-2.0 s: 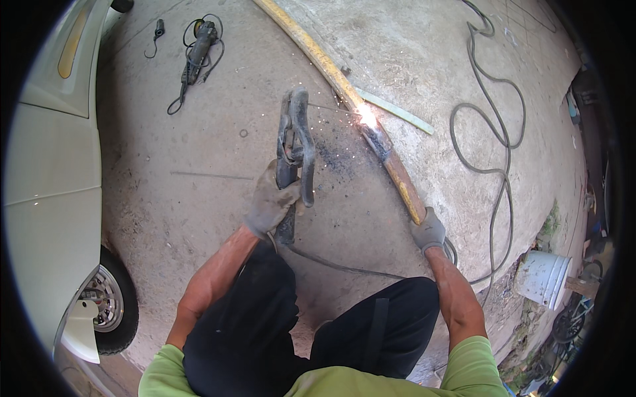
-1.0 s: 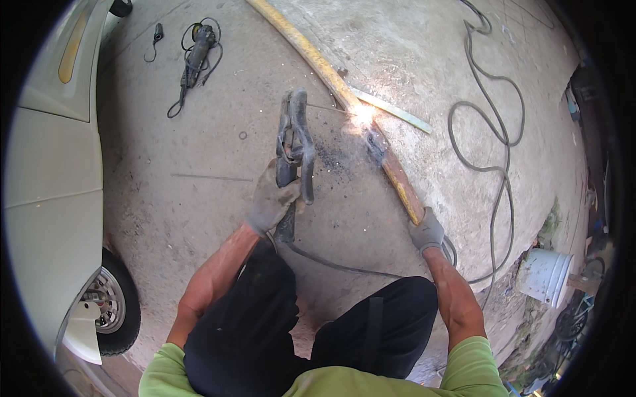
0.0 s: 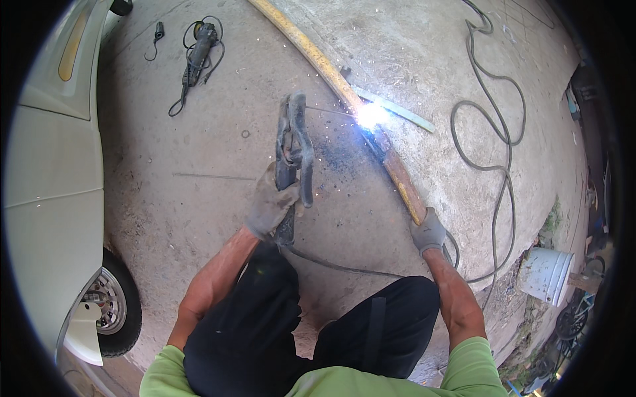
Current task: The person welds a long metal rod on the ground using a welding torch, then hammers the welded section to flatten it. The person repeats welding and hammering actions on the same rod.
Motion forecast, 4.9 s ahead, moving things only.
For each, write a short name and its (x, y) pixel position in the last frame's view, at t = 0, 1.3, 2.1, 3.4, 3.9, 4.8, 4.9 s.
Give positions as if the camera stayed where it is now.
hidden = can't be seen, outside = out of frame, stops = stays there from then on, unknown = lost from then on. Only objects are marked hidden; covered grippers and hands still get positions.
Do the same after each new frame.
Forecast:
welding electrode holder with electrode: (290, 168) (298, 164) (297, 162) (301, 157) (300, 159) (294, 163) (293, 162)

